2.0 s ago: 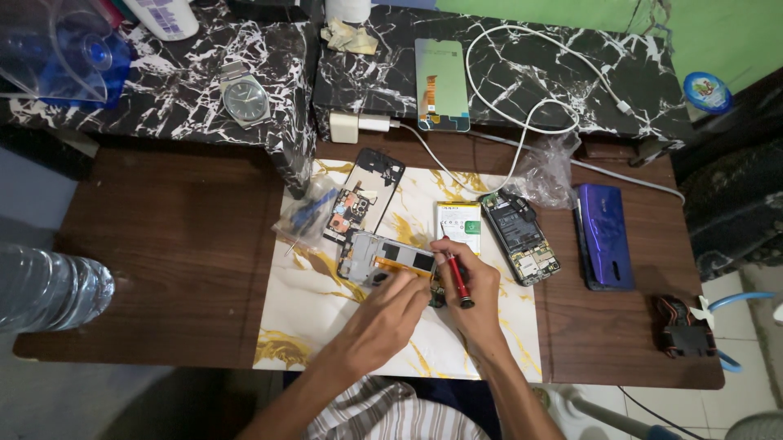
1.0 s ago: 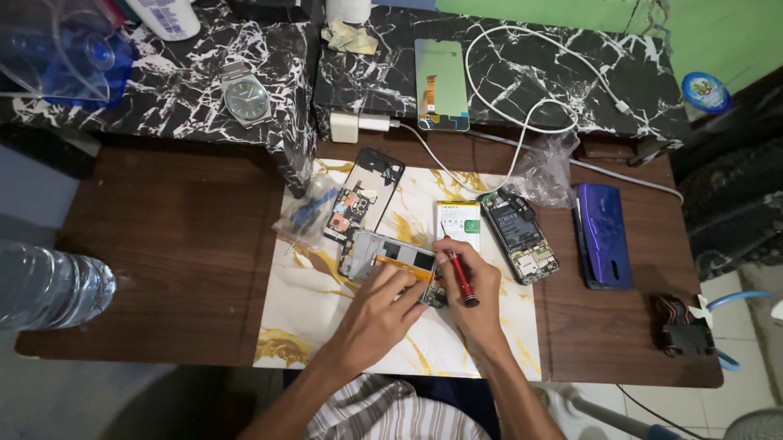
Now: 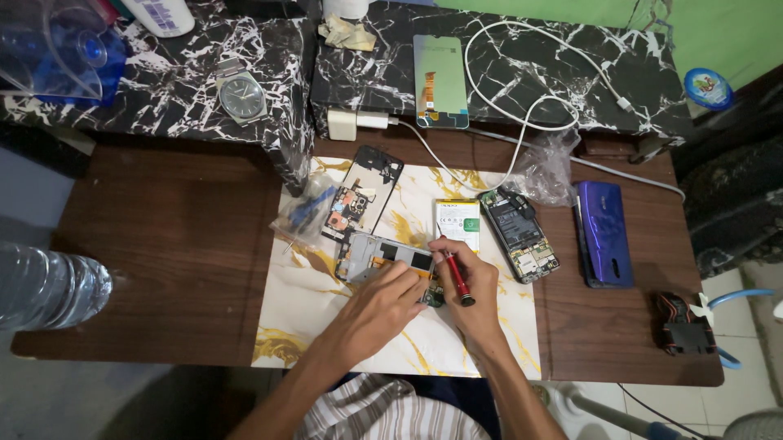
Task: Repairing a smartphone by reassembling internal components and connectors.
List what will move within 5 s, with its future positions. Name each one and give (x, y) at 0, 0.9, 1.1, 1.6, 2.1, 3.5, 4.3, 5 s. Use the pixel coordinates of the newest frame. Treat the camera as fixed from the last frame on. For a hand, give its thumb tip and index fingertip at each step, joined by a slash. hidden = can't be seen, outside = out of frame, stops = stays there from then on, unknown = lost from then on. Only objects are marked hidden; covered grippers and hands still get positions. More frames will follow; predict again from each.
gray phone midframe with orange flex cable: (388, 265) (388, 267) (388, 267) (387, 267) (387, 267) (382, 246) (240, 258) (213, 261)
red precision screwdriver: (456, 274) (456, 274) (457, 274) (455, 274) (457, 275) (462, 269) (356, 268) hidden
left hand: (421, 311)/(424, 291) (422, 311)/(419, 290) (420, 311)/(422, 292) (420, 312)/(419, 296) (420, 311)/(420, 293) (392, 268)/(392, 263) (247, 271)/(251, 260) (216, 269)/(228, 256)
right hand: (436, 255)/(431, 248) (435, 255)/(431, 249) (436, 255)/(432, 249) (436, 256)/(432, 249) (436, 255)/(431, 250) (435, 252)/(434, 247) (379, 262)/(354, 240) (263, 252)/(251, 235)

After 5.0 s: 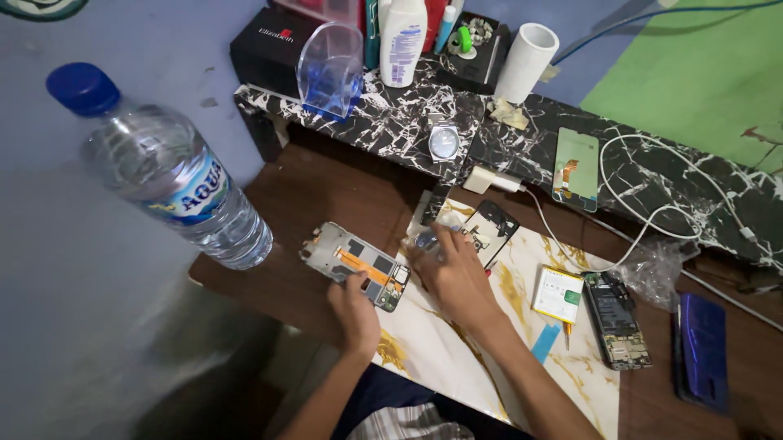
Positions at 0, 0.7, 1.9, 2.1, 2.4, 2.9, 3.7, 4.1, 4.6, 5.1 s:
gray phone midframe with orange flex cable: (356, 265) (361, 267) (461, 259) (517, 230) (541, 212) (546, 196) (532, 198) stops
blue plastic pry tool: hidden hidden (535, 254) (571, 247) (575, 252) (575, 245) (568, 239) (567, 247) stops
left hand: (358, 273)/(366, 265) (367, 276)/(368, 263) (473, 275)/(470, 262) (513, 236)/(511, 225) (543, 218)/(541, 222) (552, 219)/(567, 217) (545, 217)/(552, 213) (548, 220)/(554, 214) stops
right hand: (418, 269)/(413, 252) (426, 257)/(416, 243) (579, 242)/(573, 235) (616, 228)/(609, 222) (607, 235)/(619, 215) (611, 223)/(599, 221) (591, 212)/(591, 205) (585, 219)/(589, 209) stops

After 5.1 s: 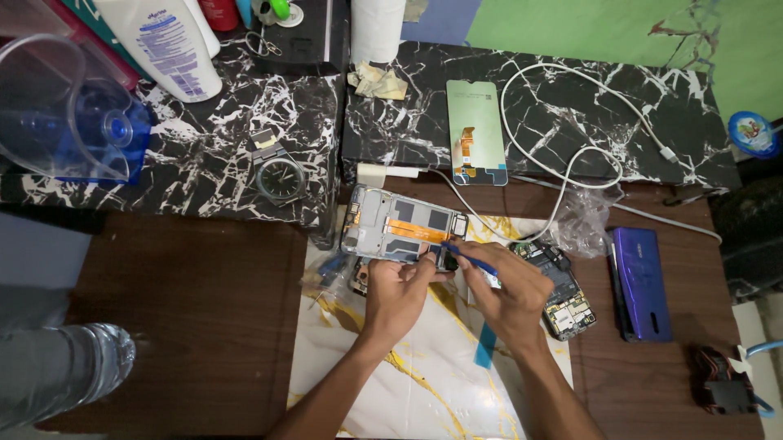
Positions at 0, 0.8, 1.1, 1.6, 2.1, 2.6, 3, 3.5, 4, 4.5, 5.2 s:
left hand: (430, 257)/(439, 246) (430, 261)/(436, 258) (436, 260)/(444, 251) (438, 261)/(446, 254) (433, 271)/(437, 265) (435, 269)/(436, 270) (435, 270)/(438, 269) (437, 273)/(439, 271) (442, 276)/(444, 271) (443, 277)/(444, 266) (450, 279)/(453, 265)
right hand: (463, 258)/(464, 245) (466, 257)/(465, 241) (477, 258)/(472, 248) (466, 259)/(466, 249) (466, 270)/(464, 262) (464, 268)/(463, 258) (463, 268)/(460, 259) (463, 268)/(460, 261) (468, 261)/(464, 254) (464, 264)/(461, 258) (466, 264)/(459, 260)

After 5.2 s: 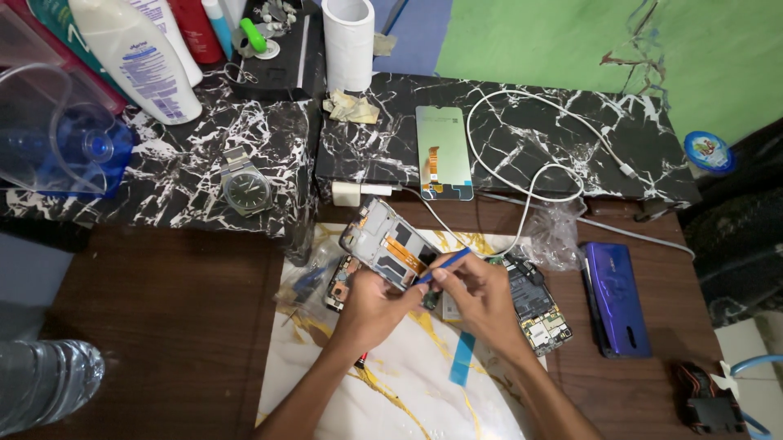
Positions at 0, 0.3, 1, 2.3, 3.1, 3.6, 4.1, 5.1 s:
gray phone midframe with orange flex cable: (391, 248) (391, 248) (405, 257) (403, 269) (405, 278) (385, 260) (380, 253) (388, 264)
blue plastic pry tool: (443, 266) (442, 271) (456, 290) (455, 292) (483, 271) (498, 308) (480, 321) (498, 342)
left hand: (422, 289)/(426, 276) (422, 287)/(425, 275) (429, 303)/(423, 298) (425, 334)/(425, 265) (418, 341)/(425, 271) (405, 314)/(404, 241) (392, 299)/(404, 249) (390, 286)/(402, 244)
right hand: (437, 273)/(430, 270) (433, 281)/(429, 274) (437, 298)/(429, 289) (437, 306)/(436, 305) (454, 287)/(453, 289) (486, 338)/(479, 334) (477, 356)/(478, 337) (473, 309)/(484, 253)

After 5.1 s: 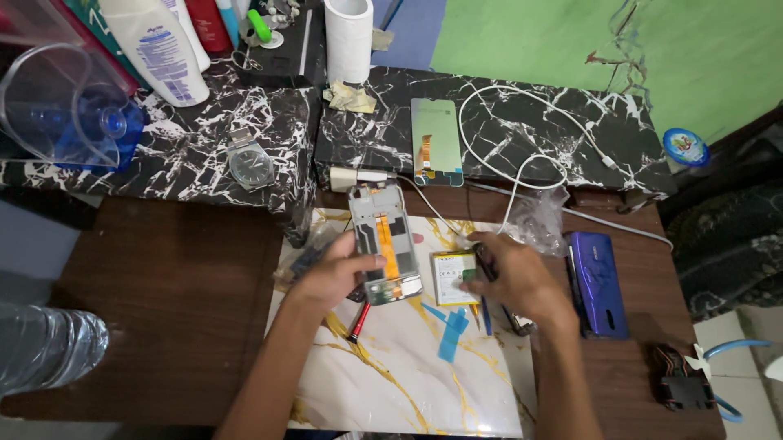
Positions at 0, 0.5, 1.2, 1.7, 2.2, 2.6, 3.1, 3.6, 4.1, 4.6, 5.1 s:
gray phone midframe with orange flex cable: (384, 243) (380, 245) (385, 252) (397, 240) (406, 246) (412, 252) (396, 253) (371, 235) (369, 230) (362, 239) (364, 239)
white phone battery with yellow edges: (456, 279) (461, 279) (466, 250) (463, 244) (472, 227) (455, 238) (465, 254) (434, 283) (414, 301) stops
replacement phone screen with greenish backing: (437, 142) (437, 142) (437, 142) (437, 142) (437, 142) (437, 142) (437, 142) (437, 142) (437, 142) (434, 140) (435, 167)
left hand: (385, 263)/(398, 226) (355, 207)/(403, 221) (354, 208)/(410, 216) (386, 248)/(380, 212) (384, 245)/(402, 214) (389, 256)/(396, 223) (380, 243)/(382, 224) (366, 242)/(374, 206) (369, 246)/(388, 219) (335, 232)/(397, 215) (330, 228)/(394, 213)
right hand: (463, 288)/(474, 236) (462, 290)/(475, 250) (464, 255)/(461, 241) (460, 249)/(455, 239) (482, 232)/(475, 217) (474, 241)/(467, 227) (483, 244)/(479, 242) (448, 272)/(457, 277) (473, 198)/(455, 205) (472, 166)/(426, 169) (475, 189)/(432, 186)

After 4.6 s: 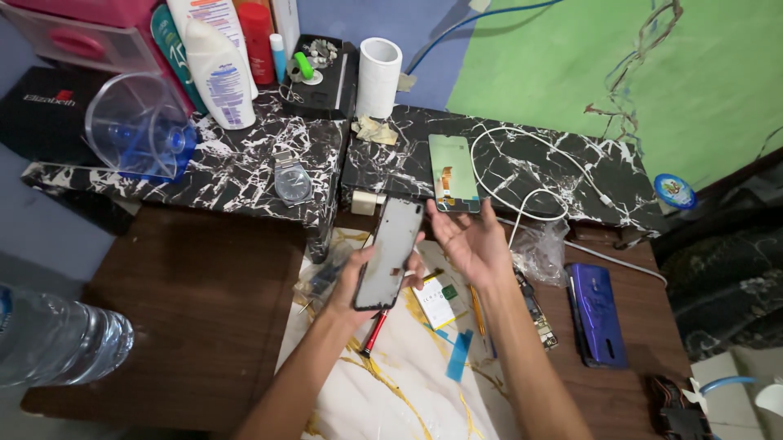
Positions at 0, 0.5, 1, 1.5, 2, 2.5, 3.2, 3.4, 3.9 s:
gray phone midframe with orange flex cable: (390, 254) (393, 254) (402, 250) (411, 255) (412, 259) (405, 253) (409, 260) stops
replacement phone screen with greenish backing: (454, 174) (457, 196) (486, 218) (467, 233) (451, 245) (445, 248) (425, 254) stops
left hand: (369, 244)/(421, 236) (366, 240)/(419, 234) (383, 248)/(416, 229) (401, 271)/(417, 230) (406, 273)/(413, 235) (400, 270)/(406, 233) (411, 277)/(409, 245) stops
right hand: (488, 198)/(446, 199) (492, 217)/(453, 212) (521, 263)/(468, 232) (476, 288)/(468, 237) (463, 298)/(460, 245) (464, 303)/(457, 253) (451, 308)/(446, 258) stops

